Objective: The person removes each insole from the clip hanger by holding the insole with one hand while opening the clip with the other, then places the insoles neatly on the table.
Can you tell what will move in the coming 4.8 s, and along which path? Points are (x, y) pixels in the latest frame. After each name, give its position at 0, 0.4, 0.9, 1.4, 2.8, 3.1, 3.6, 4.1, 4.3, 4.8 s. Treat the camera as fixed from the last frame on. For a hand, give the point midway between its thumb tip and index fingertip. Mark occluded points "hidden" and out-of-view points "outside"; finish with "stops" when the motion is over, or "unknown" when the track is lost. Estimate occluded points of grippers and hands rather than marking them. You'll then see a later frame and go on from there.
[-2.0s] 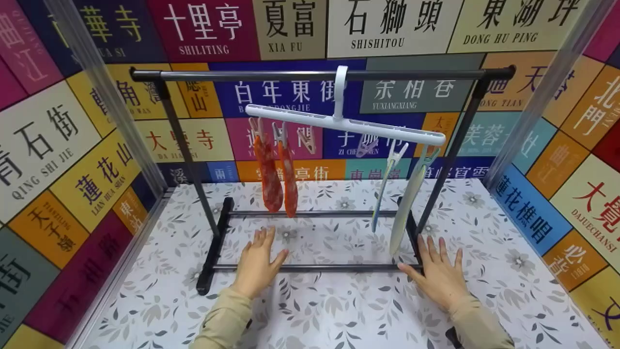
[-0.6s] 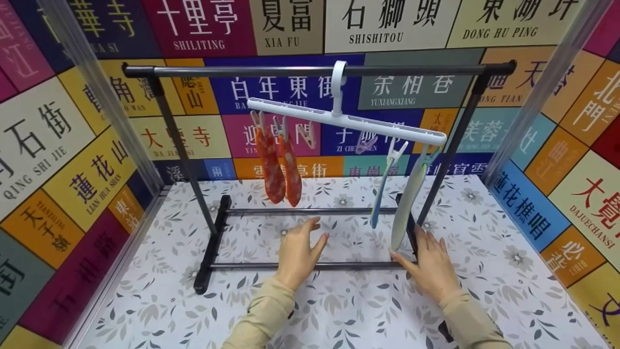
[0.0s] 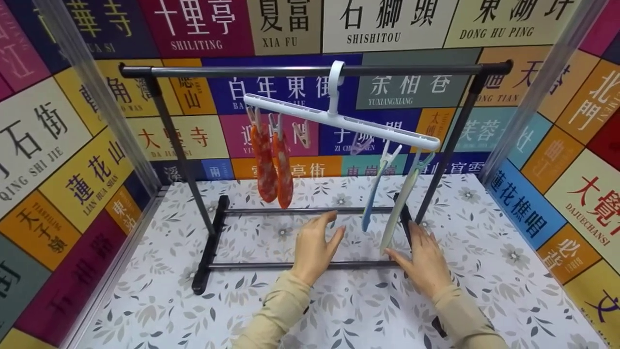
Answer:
left hand: (347, 215) (363, 212) (376, 205) (388, 196) (423, 162) (426, 156) (425, 148) (426, 147) (426, 148) (429, 158)
right hand: (405, 231) (403, 230) (403, 229) (402, 226) (399, 217) (397, 213) (402, 212) (407, 219) (406, 221) (404, 226)

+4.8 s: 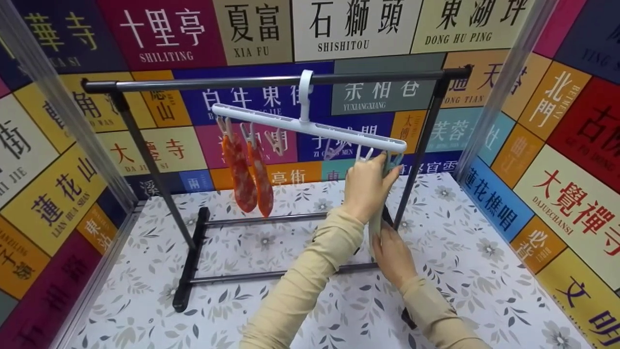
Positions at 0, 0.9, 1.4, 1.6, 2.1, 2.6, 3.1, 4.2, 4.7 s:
blue insole with pale green underside: (378, 213) (381, 217) (383, 221) (390, 225) (392, 226) (392, 226) (392, 227) (425, 234) (441, 249)
white clip hanger: (307, 127) (312, 127) (314, 126) (313, 126) (328, 129) stops
left hand: (400, 160) (404, 167) (404, 167) (406, 168) (406, 169) (408, 172) (396, 180) (357, 189) (350, 189)
right hand: (382, 227) (386, 230) (392, 238) (398, 241) (400, 244) (400, 244) (405, 248) (440, 250) (457, 258)

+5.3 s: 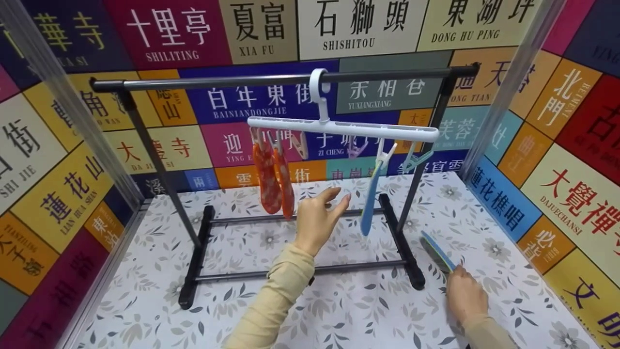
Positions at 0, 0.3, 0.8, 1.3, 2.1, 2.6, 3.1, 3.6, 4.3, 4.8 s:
blue insole with pale green underside: (444, 259) (444, 260) (442, 264) (447, 271) (450, 280) stops
left hand: (351, 188) (352, 189) (352, 192) (355, 187) (364, 173) (373, 165) (385, 153) (392, 152) (397, 142) (400, 145)
right hand: (462, 266) (456, 268) (451, 267) (438, 257) (407, 239) (383, 232) (374, 225) (374, 221) (371, 218) (372, 215)

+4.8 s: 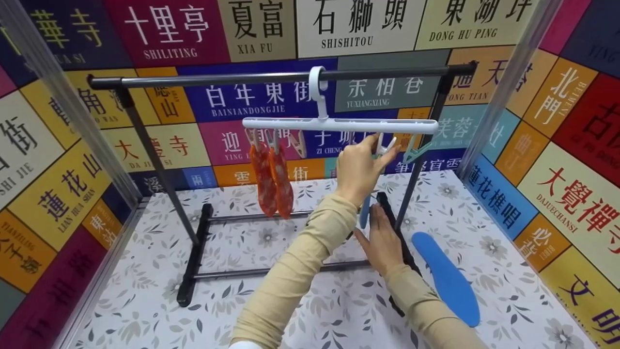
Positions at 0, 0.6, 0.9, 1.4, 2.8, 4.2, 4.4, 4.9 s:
blue insole with pale green underside: (365, 210) (366, 208) (363, 209) (366, 209) (373, 219) (392, 224) (394, 229) (422, 243)
left hand: (397, 143) (395, 147) (393, 140) (391, 138) (377, 163) (323, 184) (318, 187) (306, 193)
right hand: (370, 213) (372, 213) (373, 217) (378, 229) (390, 245) (417, 251) (424, 251) (450, 252)

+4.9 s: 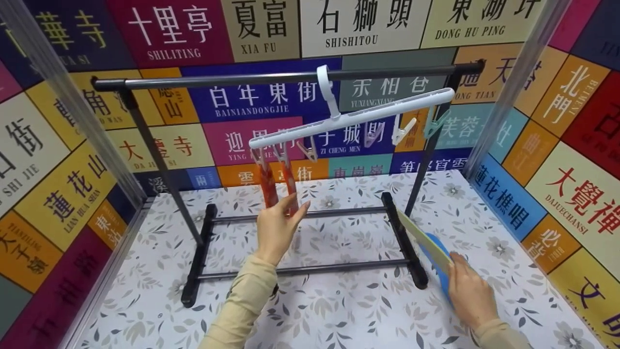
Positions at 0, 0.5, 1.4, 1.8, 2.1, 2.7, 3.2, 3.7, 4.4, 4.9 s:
blue insole with pale green underside: (428, 245) (454, 251) (447, 266) (447, 270) (444, 265) (449, 272) stops
left hand: (310, 194) (306, 205) (299, 213) (299, 213) (299, 213) (289, 201) (282, 181) (280, 162) (282, 152) (291, 151)
right hand: (457, 254) (482, 263) (469, 281) (465, 283) (453, 274) (398, 255) (366, 240) (349, 215) (317, 206) (306, 197)

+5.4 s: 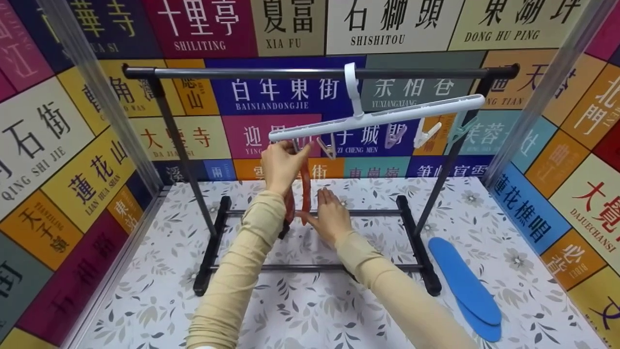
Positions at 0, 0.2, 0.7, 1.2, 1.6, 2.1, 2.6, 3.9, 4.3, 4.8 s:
orange patterned insole: (306, 191) (306, 191) (312, 190) (315, 201) (327, 207) (344, 209) (357, 208) (389, 210) (417, 217) (456, 231)
white clip hanger: (370, 118) (372, 118) (370, 117) (366, 117) (366, 117) (372, 119) (352, 119) stops
left hand: (313, 144) (316, 147) (314, 150) (314, 150) (312, 152) (313, 153) (310, 155) (334, 216) (337, 225) (339, 232)
right hand: (315, 196) (316, 197) (321, 195) (328, 206) (342, 215) (356, 219) (366, 218) (404, 221) (432, 230) (474, 245)

